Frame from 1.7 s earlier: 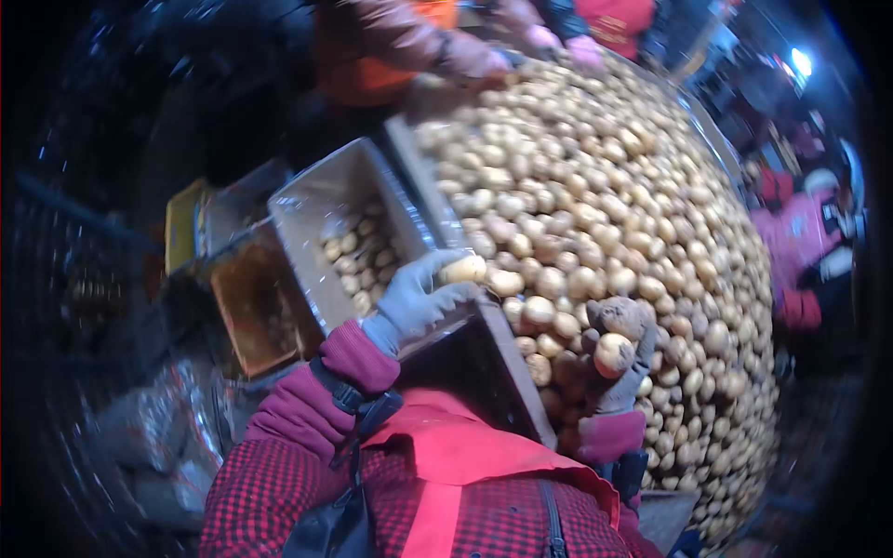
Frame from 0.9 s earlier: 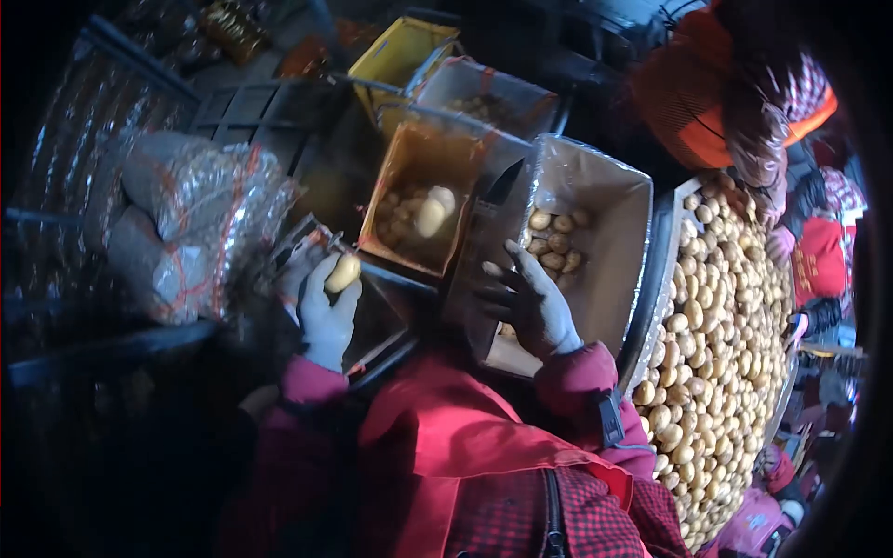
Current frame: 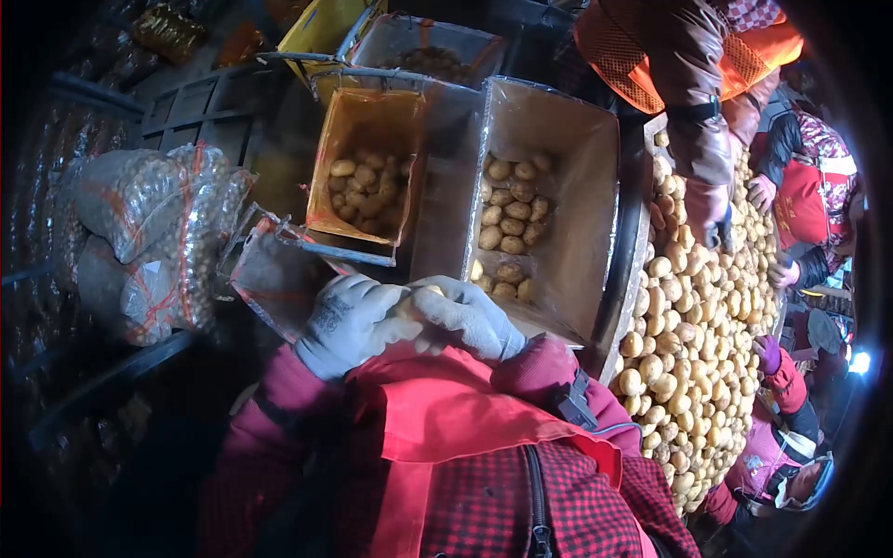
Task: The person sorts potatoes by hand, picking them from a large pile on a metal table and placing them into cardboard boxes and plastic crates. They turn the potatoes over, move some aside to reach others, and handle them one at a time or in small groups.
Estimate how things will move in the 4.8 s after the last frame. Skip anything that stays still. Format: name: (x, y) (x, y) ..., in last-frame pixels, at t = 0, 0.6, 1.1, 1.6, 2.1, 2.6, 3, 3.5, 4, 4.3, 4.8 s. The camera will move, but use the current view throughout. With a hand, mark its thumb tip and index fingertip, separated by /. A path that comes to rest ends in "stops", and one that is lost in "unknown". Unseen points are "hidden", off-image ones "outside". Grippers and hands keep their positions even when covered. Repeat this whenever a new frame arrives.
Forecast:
oval yellow potato: (431, 293) (386, 264) hidden hidden hidden hidden hidden hidden hidden hidden hidden
large pale potato: hidden hidden hidden hidden hidden hidden hidden (720, 381) (716, 392) (697, 349) (567, 215)
left hand: (418, 326)/(400, 296) (396, 279)/(391, 235) (384, 52)/(362, 24) (646, 379)/(683, 370) (665, 392)/(690, 399) (699, 355)/(708, 351) (707, 285)/(719, 281) (699, 386)/(712, 386) (729, 390)/(719, 376) (717, 336)/(703, 335) (577, 212)/(576, 186)
right hand: (421, 290)/(405, 299) (421, 298)/(413, 284) (550, 315)/(532, 292) (646, 413)/(638, 385) (649, 443)/(642, 415) (632, 440)/(644, 417) (639, 438)/(641, 414) (639, 437)/(642, 412) (676, 444)/(673, 418) (666, 430)/(653, 406) (664, 429)/(655, 405)

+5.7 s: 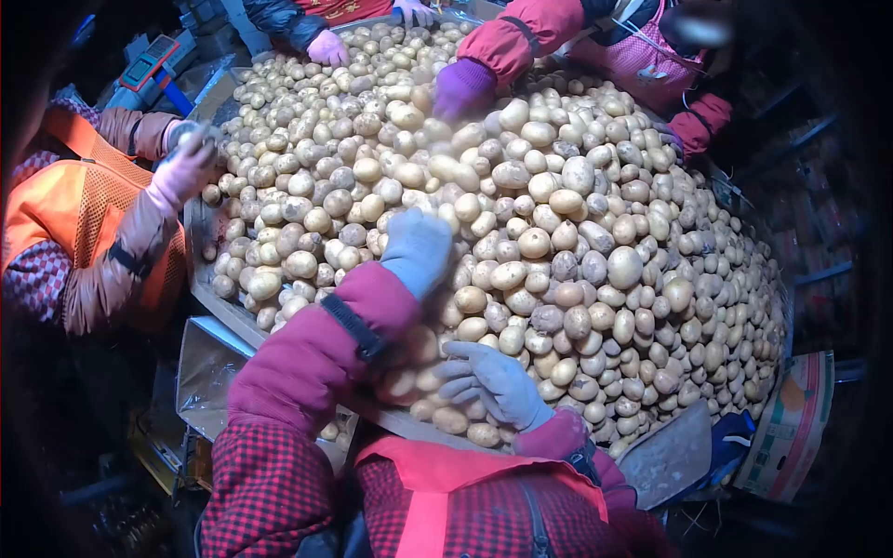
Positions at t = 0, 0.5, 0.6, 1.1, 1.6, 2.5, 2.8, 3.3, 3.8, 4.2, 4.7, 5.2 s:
green-tinged oval potato: hidden hidden (467, 288) (481, 351) (479, 349) (471, 352) (472, 352) (472, 351) (471, 350) (477, 346) (470, 331) hidden
yellow potato: hidden hidden hidden hidden (417, 156) (246, 392) hidden hidden hidden hidden hidden hidden
left hand: (456, 251)/(437, 236) (451, 252)/(432, 239) (469, 292)/(464, 269) (425, 128)/(428, 106) (416, 182)/(420, 162) (247, 397)/(248, 391) (240, 370)/(220, 354) (272, 255)/(263, 230) (336, 175)/(333, 138) (385, 207)/(390, 173) (341, 181)/(349, 143) (460, 348)/(443, 301)
right hand: (471, 358)/(443, 347) (498, 344)/(473, 314) (483, 333)/(477, 293) (483, 335)/(448, 319) (484, 346)/(449, 320) (473, 344)/(452, 307) (480, 344)/(454, 308) (486, 332)/(453, 306) (495, 347)/(450, 313) (480, 329)/(449, 308) (473, 320)/(453, 294) (464, 338)/(456, 288)

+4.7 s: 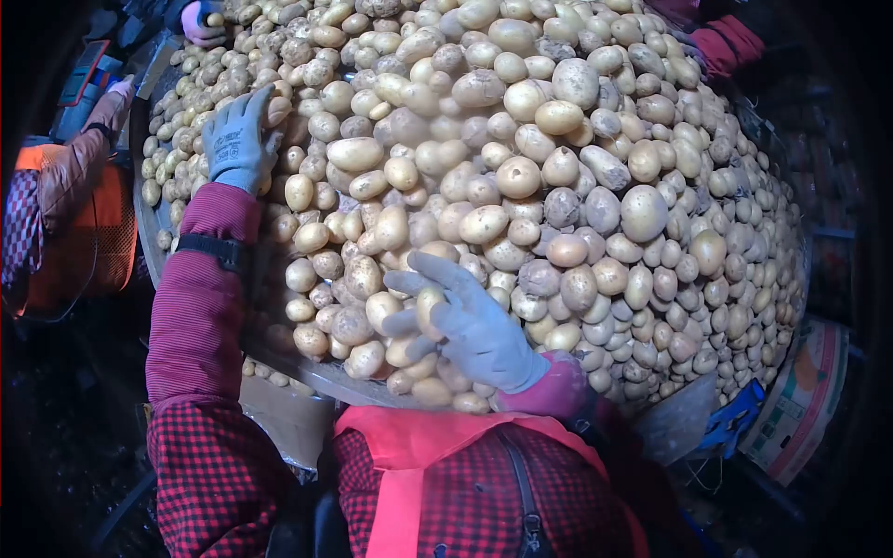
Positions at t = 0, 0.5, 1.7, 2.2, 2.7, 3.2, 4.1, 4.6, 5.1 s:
left hand: (272, 131)/(270, 86) (416, 340)/(387, 282) (246, 486)/(234, 487) (307, 295)/(305, 263) (348, 254)/(344, 221) (380, 303)/(381, 266) (357, 336)/(369, 314) (273, 200)/(272, 173) (360, 297)/(372, 269)
right hand: (430, 302)/(409, 259) (411, 341)/(404, 261) (321, 359)/(315, 339) (446, 355)/(421, 319) (440, 348)/(416, 315) (449, 369)/(431, 332) (445, 368)/(429, 329) (444, 378)/(426, 335) (442, 375)/(423, 335)

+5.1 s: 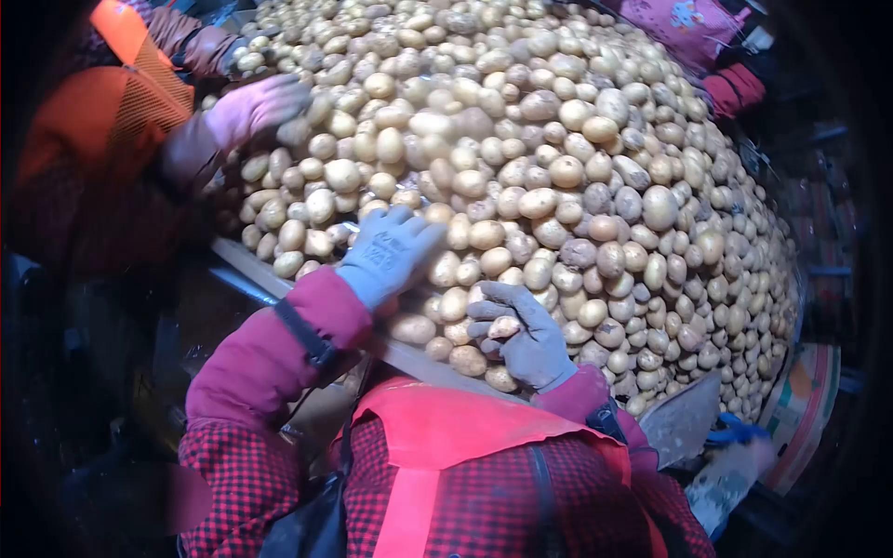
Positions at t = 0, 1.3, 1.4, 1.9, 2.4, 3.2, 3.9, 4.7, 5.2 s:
left hand: (421, 254)/(439, 230) (385, 117)/(400, 88) (390, 128)/(409, 96) (422, 209)/(437, 179) (394, 224)/(395, 209) (412, 227)/(420, 202) (431, 253)/(442, 220) (476, 328)/(500, 295) (430, 258)/(436, 221)
right hand: (494, 328)/(481, 288) (501, 326)/(481, 289) (502, 323)/(482, 285) (497, 333)/(482, 289) (500, 327)/(482, 287) (499, 326)/(480, 289) (525, 287)/(474, 287) (509, 297)/(467, 290) (516, 320)/(470, 297)

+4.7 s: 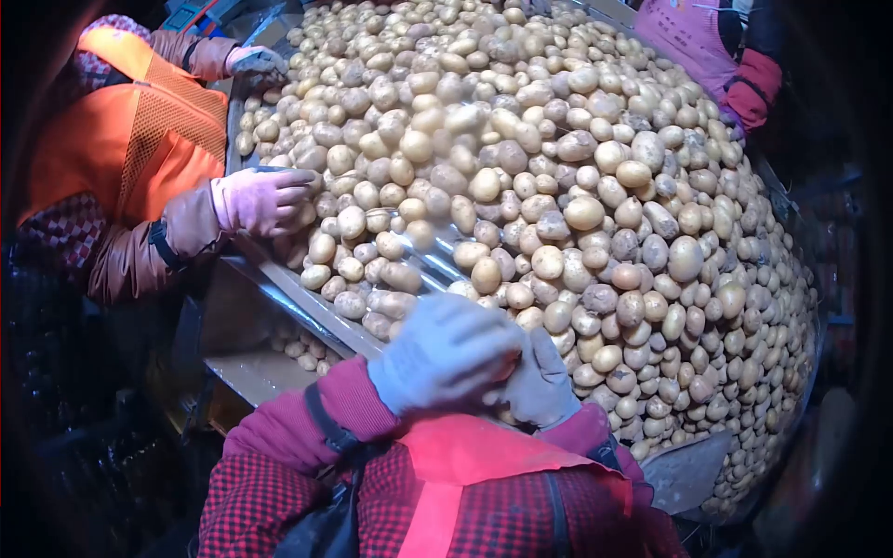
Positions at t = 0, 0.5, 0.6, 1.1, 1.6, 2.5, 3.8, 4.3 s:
handful of small potatoes: (505, 367) (519, 377) (521, 376) (519, 376) (519, 374) (502, 403) (535, 304) (527, 305)
left hand: (489, 367)/(516, 339) (454, 289)/(463, 254) (461, 327)/(466, 295) (394, 218)/(396, 200) (440, 307)/(453, 295) (461, 402)/(477, 383) (391, 121)/(398, 99) (467, 133)/(463, 110)
right hand: (525, 340)/(486, 326) (529, 362)/(488, 332) (525, 358)/(487, 330) (527, 359)/(486, 330) (529, 328)/(487, 324) (496, 379)/(474, 379) (551, 267)/(499, 278) (537, 277)/(486, 288)

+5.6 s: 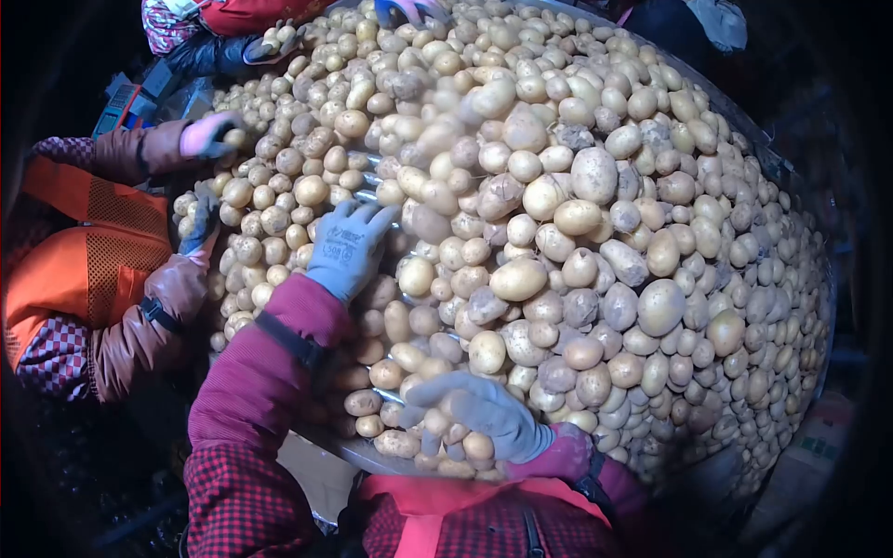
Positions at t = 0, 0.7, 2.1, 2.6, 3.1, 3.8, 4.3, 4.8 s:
handful of small potatoes: (455, 427) (472, 408) (461, 413) (473, 425) (460, 404) (455, 409) (460, 435) (465, 458)
left hand: (380, 238)/(396, 209) (435, 395)/(459, 355) (434, 393)/(439, 349) (473, 459)/(499, 376) (429, 157)/(416, 142) (432, 202)/(435, 183) (479, 475)/(519, 459) (427, 315)/(441, 270)
right hand: (456, 398)/(410, 398) (506, 348)/(451, 348) (495, 352)/(434, 338) (510, 348)/(448, 344) (470, 362)/(429, 370) (479, 353)/(423, 362) (483, 381)/(436, 382) (477, 420)/(421, 430)

